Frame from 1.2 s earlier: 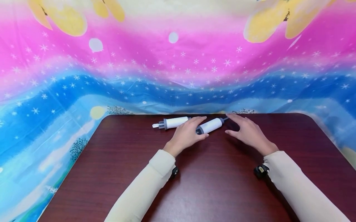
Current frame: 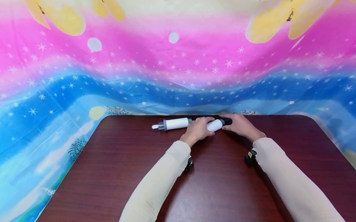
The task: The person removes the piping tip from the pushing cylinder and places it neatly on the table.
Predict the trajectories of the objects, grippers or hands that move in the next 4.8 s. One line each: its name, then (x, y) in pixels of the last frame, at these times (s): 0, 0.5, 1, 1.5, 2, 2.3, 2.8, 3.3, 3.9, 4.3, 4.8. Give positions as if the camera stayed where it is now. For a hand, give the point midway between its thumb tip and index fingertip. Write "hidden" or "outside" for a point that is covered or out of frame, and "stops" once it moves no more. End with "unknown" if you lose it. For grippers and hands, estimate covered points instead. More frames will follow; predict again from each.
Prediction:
white icing syringe cylinder: (212, 126) (211, 127) (211, 128) (204, 130) (199, 134) (196, 135) (195, 136) stops
grey screw ring: (222, 122) (223, 123) (223, 124) (220, 129) (217, 132) (214, 133) (213, 134) stops
thin grey piping tip: (227, 120) (227, 122) (228, 124) (226, 129) (223, 132) (222, 134) (221, 135) (220, 136) (220, 137) stops
left hand: (217, 126) (216, 127) (215, 127) (210, 131) (204, 134) (201, 136) (200, 136) (199, 138) stops
right hand: (223, 122) (222, 124) (222, 126) (220, 130) (217, 134) (214, 135) (213, 136) stops

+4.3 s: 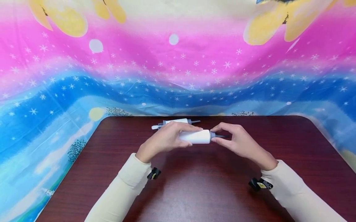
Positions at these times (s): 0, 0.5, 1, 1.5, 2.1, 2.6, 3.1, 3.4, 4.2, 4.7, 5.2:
white icing syringe cylinder: (194, 137) (193, 138) (193, 137) (192, 136) (192, 136) (192, 137) (192, 137) (192, 137) (192, 138) (190, 136) (182, 135)
left hand: (199, 139) (199, 139) (198, 139) (197, 138) (197, 138) (197, 138) (197, 138) (197, 138) (197, 139) (195, 138) (186, 135)

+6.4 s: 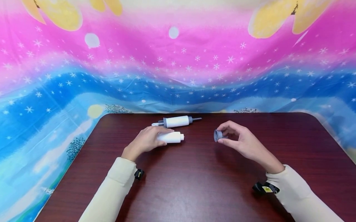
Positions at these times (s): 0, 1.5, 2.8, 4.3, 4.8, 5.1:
white icing syringe cylinder: (169, 138) (167, 136) (168, 137) (168, 147) stops
left hand: (171, 138) (170, 137) (171, 136) (172, 147) stops

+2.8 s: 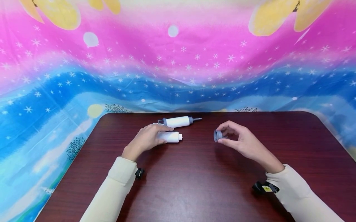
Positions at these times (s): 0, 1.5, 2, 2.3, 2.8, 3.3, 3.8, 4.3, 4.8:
white icing syringe cylinder: (167, 137) (167, 147) (167, 148) (167, 147) (168, 143) (168, 141) (168, 140) (168, 139) (165, 139)
left hand: (171, 136) (172, 146) (171, 149) (171, 148) (171, 143) (171, 141) (172, 141) (173, 139) (183, 137)

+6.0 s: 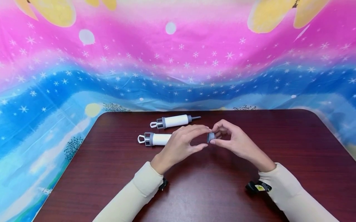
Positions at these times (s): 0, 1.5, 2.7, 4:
thin grey piping tip: hidden (215, 139) (213, 140) (208, 140)

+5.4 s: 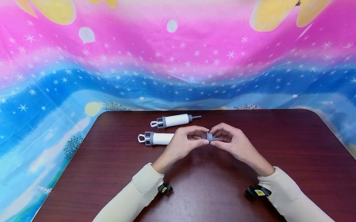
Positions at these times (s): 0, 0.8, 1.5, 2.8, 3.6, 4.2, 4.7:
grey screw ring: (210, 137) (215, 135) (220, 136) (231, 142) stops
thin grey piping tip: (212, 139) (205, 136) (202, 135) (202, 137) (211, 141) (215, 142) (217, 143)
left hand: (211, 137) (206, 133) (202, 134) (202, 138) (212, 142) (215, 143) (216, 144)
right hand: (212, 138) (218, 136) (224, 135) (233, 141) stops

